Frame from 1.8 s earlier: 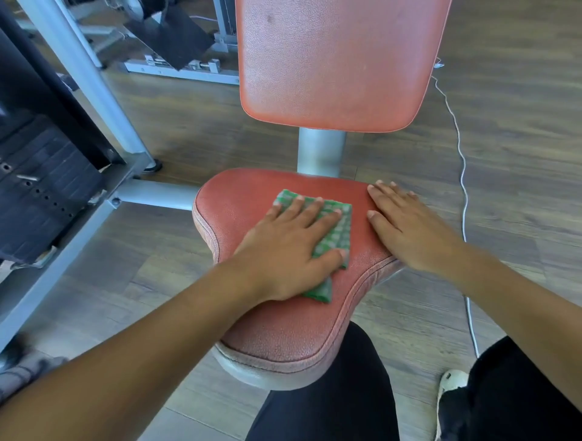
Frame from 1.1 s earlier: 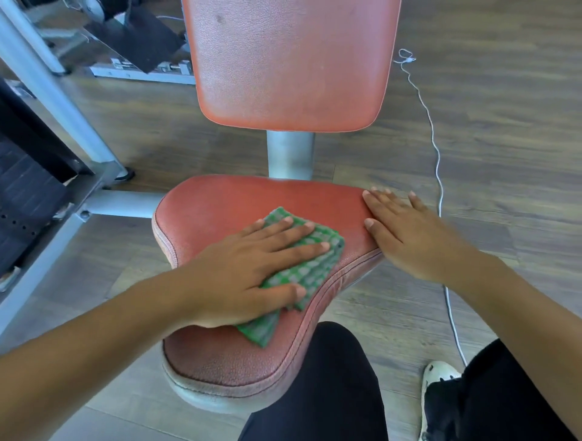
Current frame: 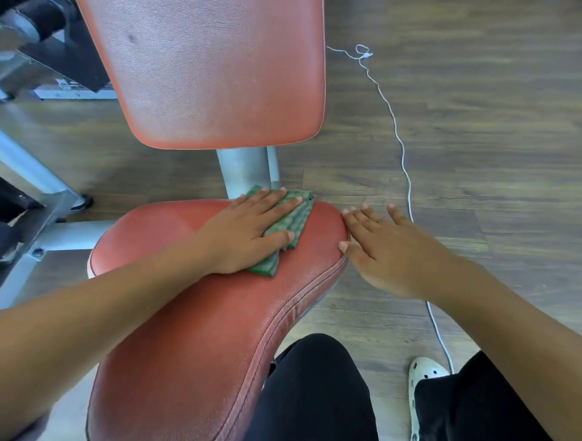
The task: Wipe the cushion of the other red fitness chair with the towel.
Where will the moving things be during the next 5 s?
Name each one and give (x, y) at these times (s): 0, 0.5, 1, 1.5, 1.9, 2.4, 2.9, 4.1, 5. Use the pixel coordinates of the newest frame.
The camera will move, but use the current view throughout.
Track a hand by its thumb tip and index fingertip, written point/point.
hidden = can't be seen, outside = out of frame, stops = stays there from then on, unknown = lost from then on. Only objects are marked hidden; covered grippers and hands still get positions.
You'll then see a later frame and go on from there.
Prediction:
green checkered towel: (271, 227) (205, 221) (166, 224) (168, 221) (151, 223) (167, 228) (210, 251) (214, 259) (258, 291)
left hand: (289, 233)/(302, 192) (224, 222)/(235, 187) (186, 219)/(191, 185) (191, 218)/(195, 184) (174, 219)/(177, 187) (193, 227)/(199, 190) (169, 224)/(166, 201) (172, 224)/(168, 196) (158, 288)/(167, 238)
right hand: (341, 236)/(344, 203) (306, 229)/(309, 190) (284, 226)/(290, 193) (287, 227)/(289, 193) (271, 226)/(274, 192) (273, 227)/(274, 194) (189, 234)/(202, 190) (168, 265)/(184, 217) (206, 305)/(233, 232)

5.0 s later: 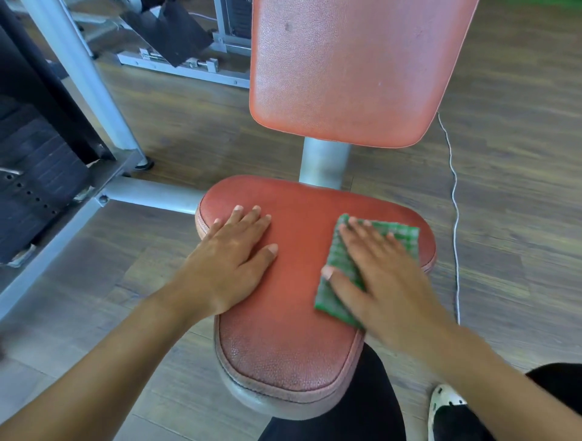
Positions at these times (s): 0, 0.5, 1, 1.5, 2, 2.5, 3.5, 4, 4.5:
green checkered towel: (367, 269) (337, 313) (323, 283) (320, 245) (330, 245) (298, 217) (271, 204) (258, 196) (279, 200)
left hand: (278, 246)/(275, 206) (273, 244)/(274, 207) (271, 243)/(273, 207) (275, 236)/(272, 205) (358, 227)/(350, 192) (332, 212)/(326, 181) (301, 196)/(298, 168) (279, 176)/(269, 172) (307, 189)/(301, 173)
right hand: (330, 269)/(340, 213) (294, 322)/(307, 242) (285, 284)/(299, 220) (297, 220)/(311, 183) (379, 218)/(384, 196) stops

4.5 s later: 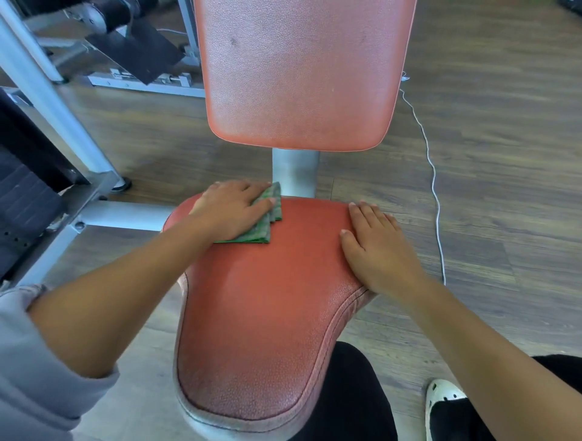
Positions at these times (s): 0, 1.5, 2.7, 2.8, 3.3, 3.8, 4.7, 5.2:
green checkered towel: (247, 214) (192, 265) (284, 347) (285, 358) (326, 285) (262, 306) (255, 227) (221, 226)
left hand: (271, 200)/(269, 184) (197, 261)/(223, 238) (339, 357)/(336, 262) (334, 383)/(333, 271) (379, 303)/(351, 226) (313, 309)/(280, 232) (283, 211)/(270, 186) (249, 204)/(231, 185)
right hand: (344, 227)/(351, 200) outside/(222, 291) (349, 264)/(338, 226) (357, 273)/(343, 226) (382, 298)/(362, 216) (353, 251)/(344, 212) (311, 233)/(307, 203) (307, 242)/(317, 227)

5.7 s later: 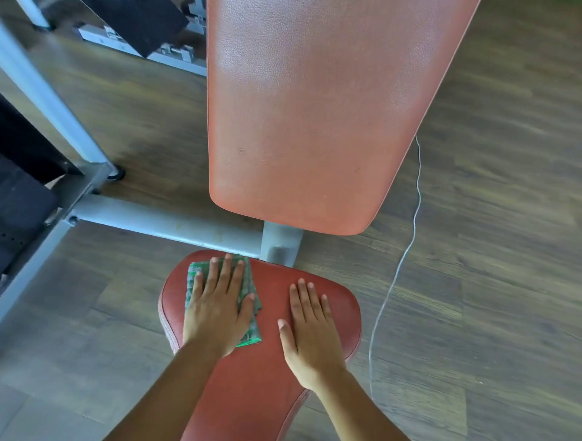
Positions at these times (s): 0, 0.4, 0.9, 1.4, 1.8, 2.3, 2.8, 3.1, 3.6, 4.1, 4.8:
green checkered towel: (222, 301) (213, 307) (217, 296) (235, 302) (227, 298) (241, 304) (249, 319) (251, 320) (243, 323) outside hidden
left hand: (247, 294)/(234, 267) (236, 299)/(226, 268) (241, 288)/(230, 259) (263, 295)/(254, 260) (253, 291)/(247, 258) (269, 295)/(264, 261) (235, 298)/(211, 304) (235, 297)/(218, 299) (227, 284)/(211, 295) outside unknown
right hand: (284, 319)/(296, 293) (284, 314)/(296, 293) (284, 316)/(296, 290) (285, 317)/(297, 290) (285, 316)/(297, 289) (287, 316)/(295, 290) (262, 301)/(285, 316) (262, 299)/(279, 302) (259, 300)/(269, 306) outside unknown

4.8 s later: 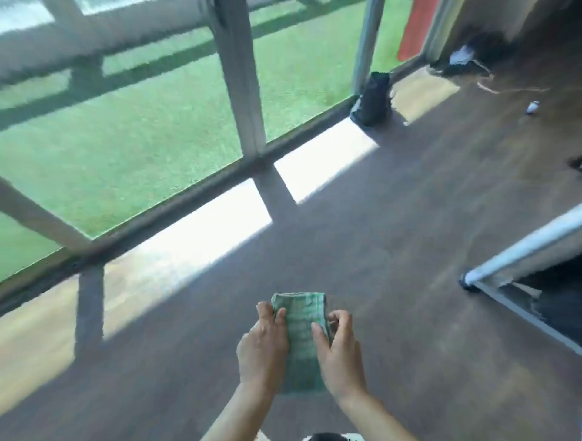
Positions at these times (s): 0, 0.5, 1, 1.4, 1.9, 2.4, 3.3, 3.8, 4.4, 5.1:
green checkered towel: (300, 341) outside outside hidden hidden hidden hidden hidden hidden hidden
left hand: (281, 309)/(273, 313) outside outside unknown
right hand: (314, 327)/(327, 323) outside outside unknown

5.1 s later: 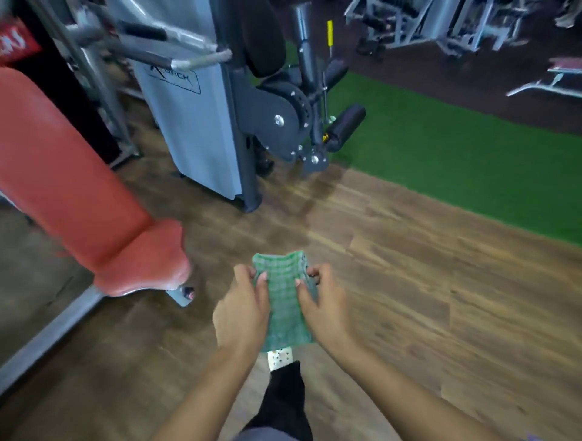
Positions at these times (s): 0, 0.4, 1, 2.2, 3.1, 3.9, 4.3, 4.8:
green checkered towel: (284, 301) (262, 160) (253, 112) (243, 95) (240, 99) (252, 80) (248, 92) (227, 48)
left hand: (262, 273)/(252, 276) (245, 144)/(240, 148) (236, 109)/(235, 112) (235, 100)/(218, 98) (228, 87)/(226, 88) (247, 79)/(234, 86) (235, 76)/(233, 74) (202, 41)/(205, 44)
right hand: (298, 279)/(305, 275) (271, 148)/(275, 144) (251, 102)/(251, 100) (232, 84)/(228, 79) (244, 100)/(242, 97) (234, 76)/(227, 69) (253, 93)/(251, 91) (229, 35)/(227, 29)

